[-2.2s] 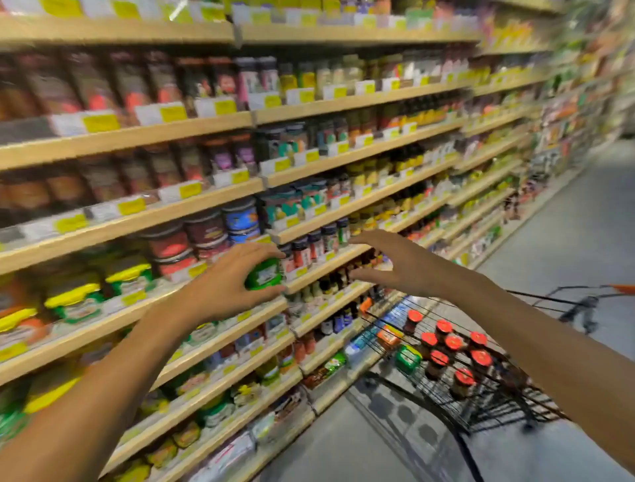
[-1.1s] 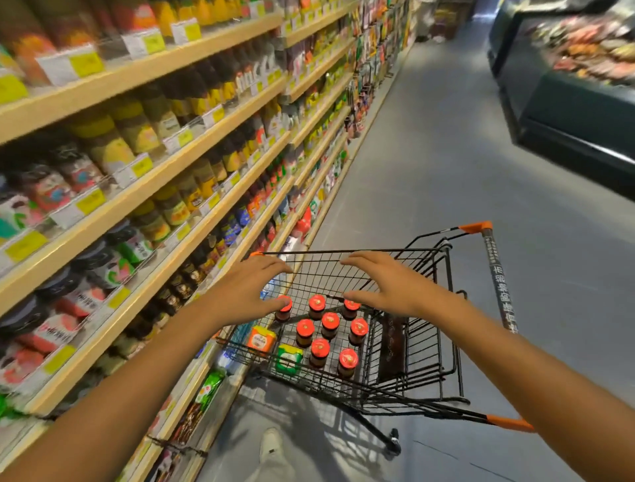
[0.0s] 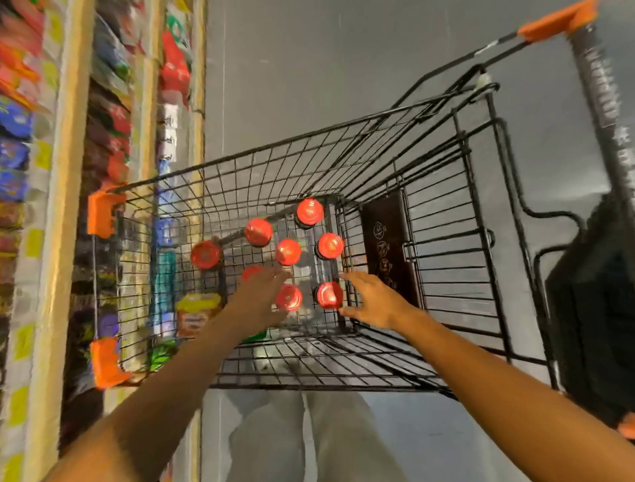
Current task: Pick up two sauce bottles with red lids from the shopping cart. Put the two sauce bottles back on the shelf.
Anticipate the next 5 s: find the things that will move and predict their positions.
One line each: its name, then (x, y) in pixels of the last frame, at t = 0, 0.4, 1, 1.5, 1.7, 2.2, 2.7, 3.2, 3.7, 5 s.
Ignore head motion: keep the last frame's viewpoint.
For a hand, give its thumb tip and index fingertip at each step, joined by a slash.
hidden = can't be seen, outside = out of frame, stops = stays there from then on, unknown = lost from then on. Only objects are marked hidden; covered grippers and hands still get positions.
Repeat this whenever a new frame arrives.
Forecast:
red-lidded chili sauce jar: (289, 298) (289, 298) (291, 301) (291, 302) (290, 304) (106, 304) hidden hidden hidden hidden
red-lidded chili sauce jar: (328, 295) (328, 295) (327, 296) (329, 295) (332, 293) (343, 249) hidden hidden hidden hidden
left hand: (287, 311)/(288, 271) (286, 314)/(287, 273) (288, 320)/(294, 277) (290, 316)/(291, 287) (294, 327)/(291, 286) (167, 378)/(17, 293) unknown
right hand: (340, 310)/(343, 271) (326, 323)/(329, 279) (323, 314)/(322, 280) (323, 315)/(325, 285) (329, 315)/(328, 279) (285, 318)/(350, 198) unknown

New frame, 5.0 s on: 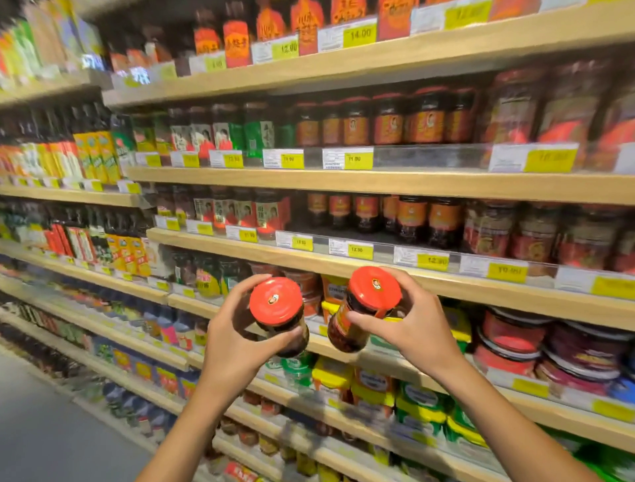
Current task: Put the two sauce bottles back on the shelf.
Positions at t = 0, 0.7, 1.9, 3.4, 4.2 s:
red-lidded chili sauce jar: (281, 316) (233, 211) (218, 115) (219, 97) (260, 111)
red-lidded chili sauce jar: (363, 308) (299, 207) (306, 109) (336, 121) (338, 121)
left hand: (303, 334)/(274, 279) (244, 228)/(231, 176) (230, 135)/(205, 80) (236, 117)/(198, 66) (281, 125)/(242, 99)
right hand: (350, 320)/(368, 274) (275, 211)/(303, 174) (283, 128)/(306, 76) (314, 124)/(366, 96) (308, 120)/(353, 90)

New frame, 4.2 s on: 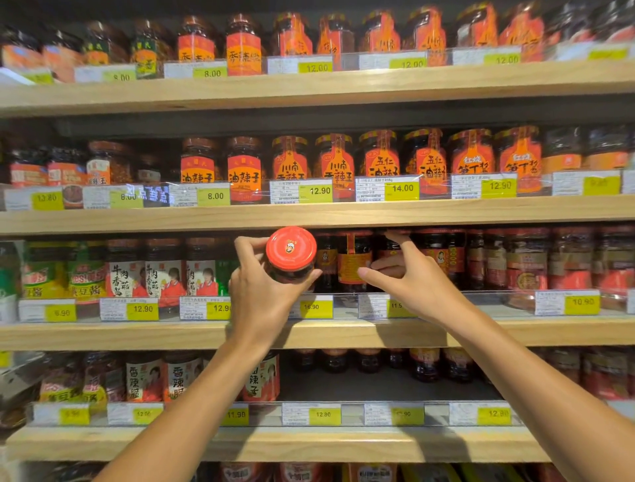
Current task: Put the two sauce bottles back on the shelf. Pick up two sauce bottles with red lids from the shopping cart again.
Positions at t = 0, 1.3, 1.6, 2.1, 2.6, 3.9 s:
red-lidded chili sauce jar: (291, 257) (314, 264) (314, 264) hidden hidden hidden
left hand: (321, 274)/(271, 244) (332, 291)/(302, 245) (412, 359)/(405, 309) outside unknown
right hand: (358, 270)/(383, 234) (386, 279)/(397, 247) (456, 336)/(460, 286) outside unknown

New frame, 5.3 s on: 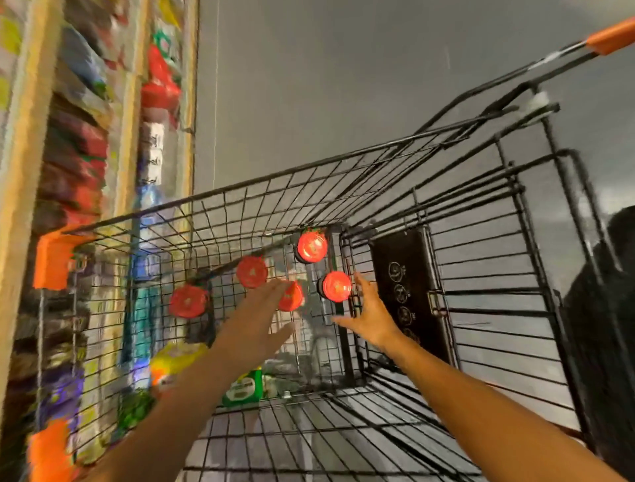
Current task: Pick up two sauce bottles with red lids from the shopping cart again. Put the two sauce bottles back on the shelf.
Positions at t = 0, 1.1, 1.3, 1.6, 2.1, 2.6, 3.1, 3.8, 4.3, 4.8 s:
red-lidded chili sauce jar: (334, 286) (340, 303) (341, 300) (354, 296) (525, 248) hidden hidden hidden hidden hidden
left hand: (299, 323)/(288, 281) (284, 318)/(294, 271) (284, 317)/(287, 280) (305, 318)/(297, 281) unknown
right hand: (333, 322)/(353, 277) (322, 321)/(342, 287) (323, 320)/(342, 285) (333, 315)/(354, 278) (484, 334)/(574, 203) unknown

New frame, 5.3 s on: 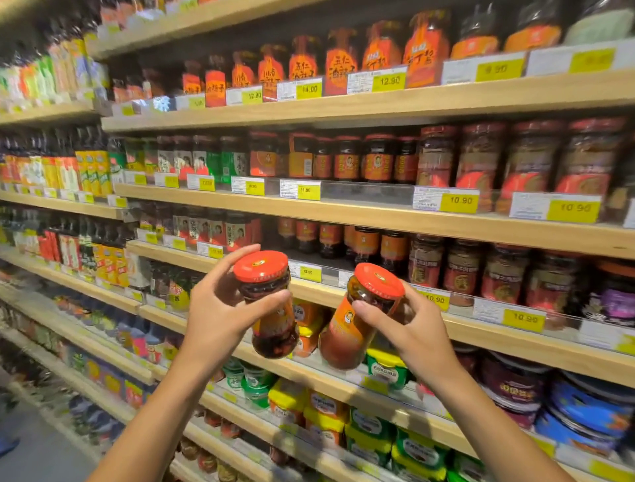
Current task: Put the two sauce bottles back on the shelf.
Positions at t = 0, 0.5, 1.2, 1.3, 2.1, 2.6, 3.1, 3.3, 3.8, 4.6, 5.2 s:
red-lidded chili sauce jar: (268, 303) (233, 242) (241, 202) (243, 200) (252, 192) (255, 181) (277, 133) (290, 136) (302, 146) (325, 157) (330, 161)
red-lidded chili sauce jar: (359, 316) (306, 255) (370, 135) (372, 141) (378, 157) (384, 161) stops
left hand: (282, 300)/(264, 252) (243, 247)/(240, 201) (246, 212)/(250, 164) (249, 212)/(252, 162) (262, 210)/(259, 152) (264, 189)/(258, 139) (288, 137)/(267, 95) (305, 145)/(283, 103) (322, 160)/(293, 119) (342, 143)/(322, 147) (333, 161)/(318, 153)
right hand: (360, 311)/(363, 285) (293, 255)/(314, 228) (341, 149)/(382, 112) (342, 153)/(387, 116) (363, 144)/(387, 164) (370, 156)/(386, 167) (355, 158)/(389, 124) (363, 161)/(386, 125) (374, 168)/(389, 132) (367, 171)/(378, 141) (377, 185)/(387, 153)

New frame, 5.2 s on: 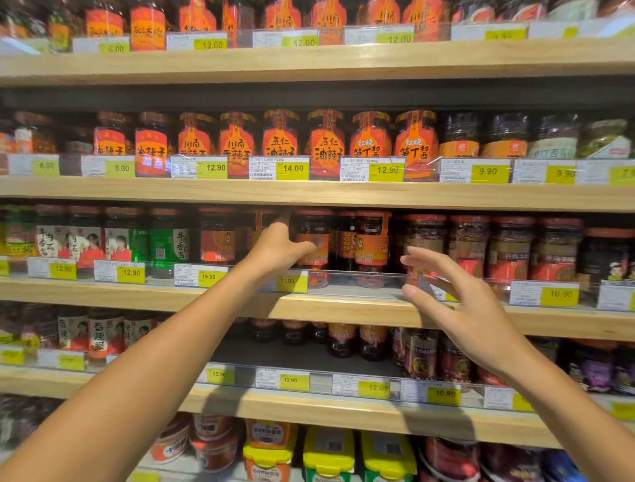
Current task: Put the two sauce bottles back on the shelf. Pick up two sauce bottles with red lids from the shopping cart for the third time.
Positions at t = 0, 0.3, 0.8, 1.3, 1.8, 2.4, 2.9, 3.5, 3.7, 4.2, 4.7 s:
left hand: (319, 245)/(299, 235) (302, 266)/(286, 227) (295, 390)/(312, 337) outside unknown
right hand: (407, 291)/(407, 250) (414, 297)/(412, 256) (416, 401)/(422, 343) outside unknown

